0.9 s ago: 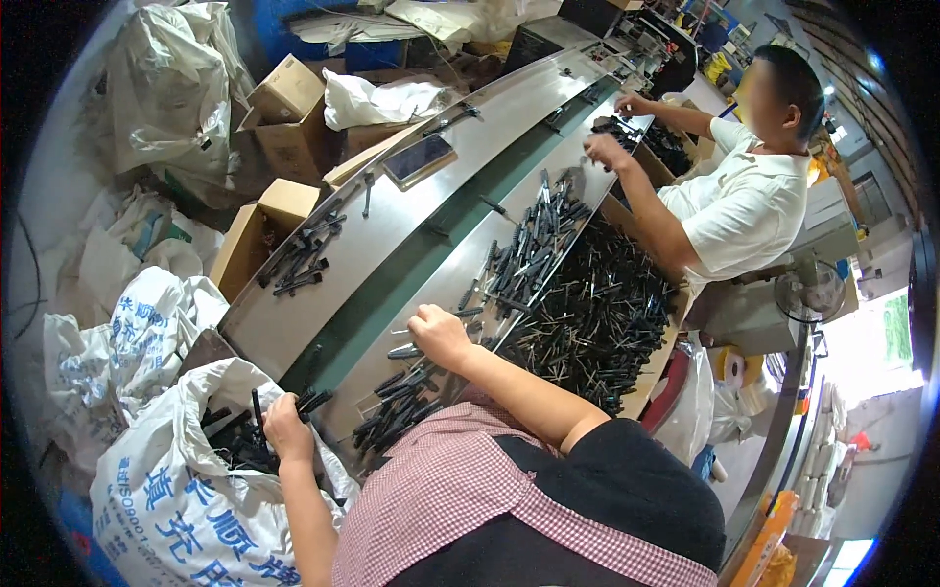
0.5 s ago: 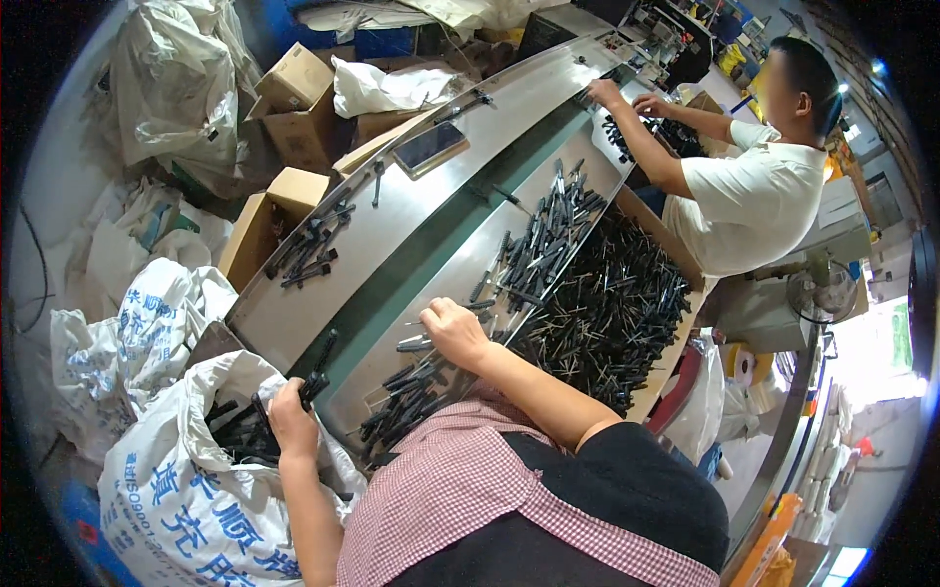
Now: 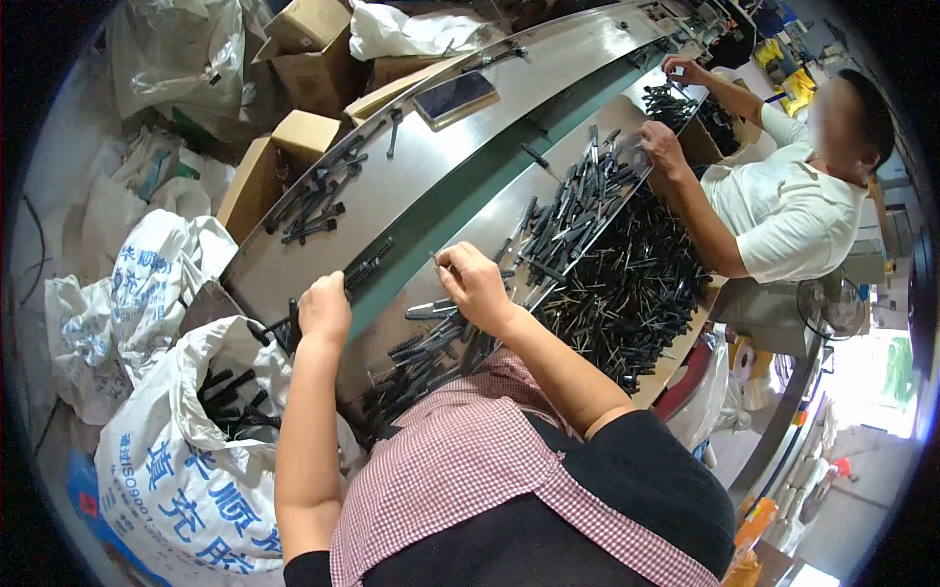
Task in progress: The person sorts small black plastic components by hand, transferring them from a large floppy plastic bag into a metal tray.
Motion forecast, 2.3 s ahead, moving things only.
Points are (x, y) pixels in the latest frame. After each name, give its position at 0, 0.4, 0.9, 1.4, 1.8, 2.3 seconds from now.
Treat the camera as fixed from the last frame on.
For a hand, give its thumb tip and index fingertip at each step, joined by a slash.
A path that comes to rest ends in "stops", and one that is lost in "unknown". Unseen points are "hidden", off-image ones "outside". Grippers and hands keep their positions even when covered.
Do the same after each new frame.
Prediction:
black rod part with metal tip: (439, 264) (566, 132) (610, 81) hidden hidden hidden
black rod part with metal tip: (538, 158) (538, 158) (538, 158) (538, 158) (481, 173) (428, 214)
bunch of black plastic parts: (305, 311) (325, 308) (346, 320) (341, 307) (346, 272) (346, 303)
left hand: (333, 290)/(336, 287) (346, 301)/(349, 297) (344, 330)/(347, 311) (348, 320)/(344, 299) (360, 269)/(346, 263) (362, 303)/(350, 291)
right hand: (441, 269)/(444, 263) (579, 120)/(576, 125) (608, 80)/(609, 83) (562, 149)/(563, 142) (494, 181)/(493, 174) (442, 223)/(434, 217)

